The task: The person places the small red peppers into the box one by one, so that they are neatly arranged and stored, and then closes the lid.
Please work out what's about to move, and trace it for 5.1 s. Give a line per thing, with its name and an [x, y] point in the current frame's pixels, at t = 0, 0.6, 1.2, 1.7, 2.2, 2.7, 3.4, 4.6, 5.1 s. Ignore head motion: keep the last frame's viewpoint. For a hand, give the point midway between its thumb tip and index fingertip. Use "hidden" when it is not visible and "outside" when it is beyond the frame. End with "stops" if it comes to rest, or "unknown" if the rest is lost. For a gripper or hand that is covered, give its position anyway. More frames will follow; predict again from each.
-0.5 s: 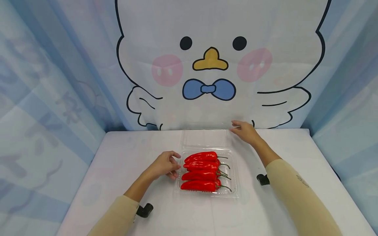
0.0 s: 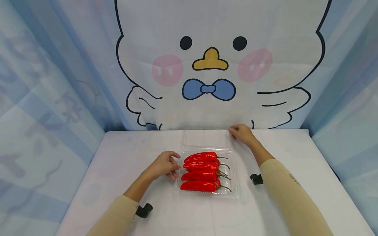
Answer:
clear hinged plastic box of red peppers: [206, 170] [206, 171] [207, 170] [208, 168] [208, 166] [208, 161] [207, 157] stops
left hand: [183, 162] [183, 162] [183, 161] [184, 160] [184, 159] [183, 154] [183, 149] [178, 148] [180, 159]
right hand: [230, 129] [230, 128] [231, 122] [233, 117] [236, 118] [238, 125] [240, 138] [239, 156] [240, 160]

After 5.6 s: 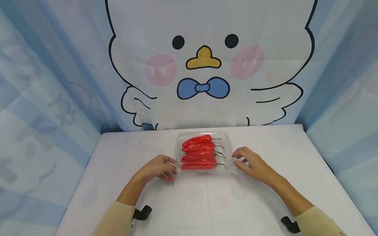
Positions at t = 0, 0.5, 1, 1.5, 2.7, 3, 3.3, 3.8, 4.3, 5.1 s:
left hand: [178, 165] [179, 170] [179, 170] [179, 170] [179, 170] [179, 170] [179, 170] [179, 170] [177, 167] [164, 153]
right hand: [234, 160] [234, 161] [235, 162] [235, 167] [235, 170] [236, 170] [236, 170] [235, 170] [236, 169] [247, 142]

